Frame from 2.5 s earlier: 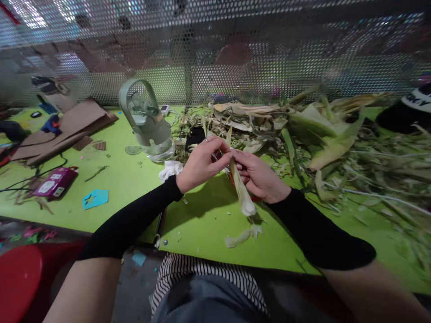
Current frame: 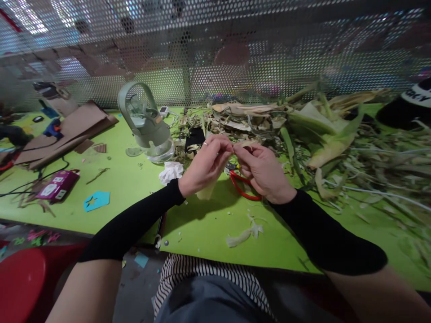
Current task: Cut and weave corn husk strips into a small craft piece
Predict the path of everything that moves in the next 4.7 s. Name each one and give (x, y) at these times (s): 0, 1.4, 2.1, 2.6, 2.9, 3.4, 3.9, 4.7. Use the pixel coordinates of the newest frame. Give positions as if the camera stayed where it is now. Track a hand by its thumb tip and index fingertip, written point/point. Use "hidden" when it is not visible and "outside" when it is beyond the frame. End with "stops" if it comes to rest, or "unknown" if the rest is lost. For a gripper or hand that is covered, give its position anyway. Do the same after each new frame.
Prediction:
pale corn husk strip bundle: (208, 188) (214, 191) (215, 184) (214, 185) (215, 183) (205, 182) (208, 186) (202, 188)
left hand: (231, 151)/(228, 153) (232, 165)/(227, 168) (225, 155)/(221, 155) (225, 154)/(221, 154) (223, 155)/(218, 155) (224, 156)/(219, 148) (219, 154)/(218, 148) (219, 158)/(225, 146)
right hand: (229, 143)/(239, 155) (226, 152)/(228, 155) (227, 153)/(230, 158) (225, 155)/(226, 162) (226, 155)/(228, 159) (221, 160)/(220, 155) (221, 154)/(223, 160) (220, 154)/(222, 155)

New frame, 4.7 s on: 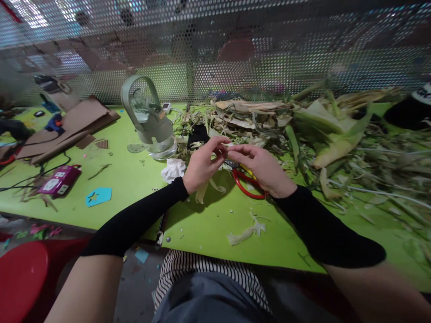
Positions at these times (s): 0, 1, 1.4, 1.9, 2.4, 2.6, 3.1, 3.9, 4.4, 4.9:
pale corn husk strip bundle: (205, 186) (203, 181) (208, 185) (205, 186) (208, 180) (214, 175) (213, 179) (243, 180) (239, 182) (244, 188)
left hand: (222, 155)/(229, 144) (220, 154)/(223, 142) (238, 164)/(244, 158) (224, 154)/(228, 149) (226, 149)/(222, 154) (224, 150)/(222, 154) (223, 154)/(219, 159) (232, 167)/(223, 175) (227, 160)/(221, 170) (234, 166)/(227, 174)
right hand: (225, 151)/(226, 152) (237, 151)/(244, 159) (238, 148)/(237, 138) (225, 153)/(225, 157) (230, 150)/(228, 156) (233, 148)/(229, 153) (233, 146)/(232, 150) (235, 150)/(236, 154) (230, 149)/(228, 153) (228, 153)/(229, 160)

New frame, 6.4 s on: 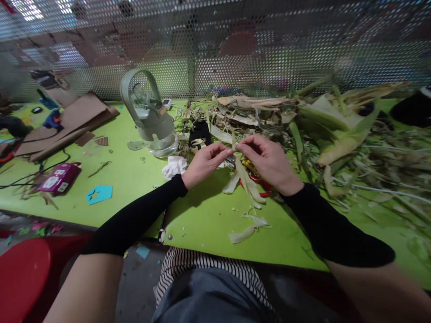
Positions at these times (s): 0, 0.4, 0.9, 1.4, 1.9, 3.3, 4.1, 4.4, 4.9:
pale corn husk strip bundle: (244, 178) (242, 177) (240, 181) (236, 178) (234, 184) (220, 179) (207, 183) (211, 182) (213, 181)
left hand: (233, 150)/(227, 157) (228, 150)/(227, 157) (222, 158)/(228, 164) (224, 153)/(228, 158) (230, 154)/(227, 159) (230, 149)/(226, 146) (226, 161)/(227, 164) (225, 165)/(225, 167) (224, 157)/(228, 158)
right hand: (236, 145)/(237, 149) (236, 154)/(232, 156) (240, 155)/(250, 161) (241, 151)/(245, 160) (231, 155)/(228, 159) (233, 153)/(232, 155) (229, 157)/(229, 160) (227, 161)/(228, 164) (226, 151)/(232, 156)

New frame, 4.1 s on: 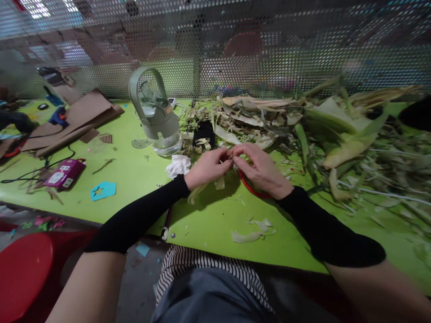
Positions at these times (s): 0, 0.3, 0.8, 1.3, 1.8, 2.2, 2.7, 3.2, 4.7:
pale corn husk strip bundle: (211, 183) (215, 182) (217, 182) (218, 179) (214, 178) (219, 186) (218, 182) (213, 176) (236, 192)
left hand: (231, 161)/(231, 164) (230, 165)/(229, 168) (228, 158)/(232, 158) (233, 157)/(233, 150) (232, 152)/(228, 148) (232, 159)/(232, 156) (227, 151)/(225, 154) (220, 143)/(217, 148) (239, 149)/(226, 153)
right hand: (234, 158)/(234, 160) (231, 161)/(233, 165) (231, 151)/(237, 156) (230, 154)/(236, 156) (229, 156)/(234, 157) (231, 156)/(236, 156) (230, 154)/(233, 155) (227, 160)/(231, 168) (248, 138)/(254, 151)

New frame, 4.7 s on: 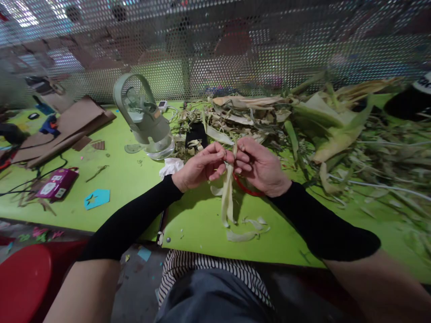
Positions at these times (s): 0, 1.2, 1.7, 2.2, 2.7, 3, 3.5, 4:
pale corn husk strip bundle: (228, 191) (212, 164) (213, 169) (215, 167) (218, 170) (220, 174) stops
red and yellow handled scissors: (244, 183) (244, 183) (241, 172) (250, 180) (267, 193) (261, 191) (264, 192) hidden
left hand: (228, 149)/(216, 153) (210, 138)/(206, 141) (214, 143)/(214, 143) (214, 141)/(213, 139) (219, 149)/(221, 142) (221, 153)/(225, 146) (219, 148)/(225, 142) (219, 149)/(217, 132)
right hand: (235, 138)/(243, 150) (278, 102)/(293, 114) (254, 178)/(249, 171) unknown

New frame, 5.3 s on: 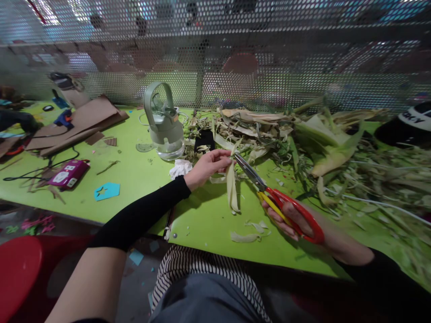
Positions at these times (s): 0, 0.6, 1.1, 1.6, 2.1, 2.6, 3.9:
pale corn husk strip bundle: (232, 184) (231, 184) (232, 186) (234, 187) (237, 178) (245, 170) (259, 160)
red and yellow handled scissors: (273, 197) (272, 196) (270, 197) (270, 198) (284, 191) (293, 191) (293, 191)
left hand: (233, 160)/(232, 155) (233, 161)/(232, 156) (234, 163)/(232, 158) (234, 164)/(232, 159) (231, 160)/(230, 154) (235, 157)/(227, 155) (238, 173)/(232, 173)
right hand: (274, 201)/(266, 209) (272, 201)/(263, 204) (268, 201)/(262, 205) (261, 204)/(273, 206) (282, 197)/(293, 196) (261, 186)/(260, 197) (235, 165)/(237, 173)

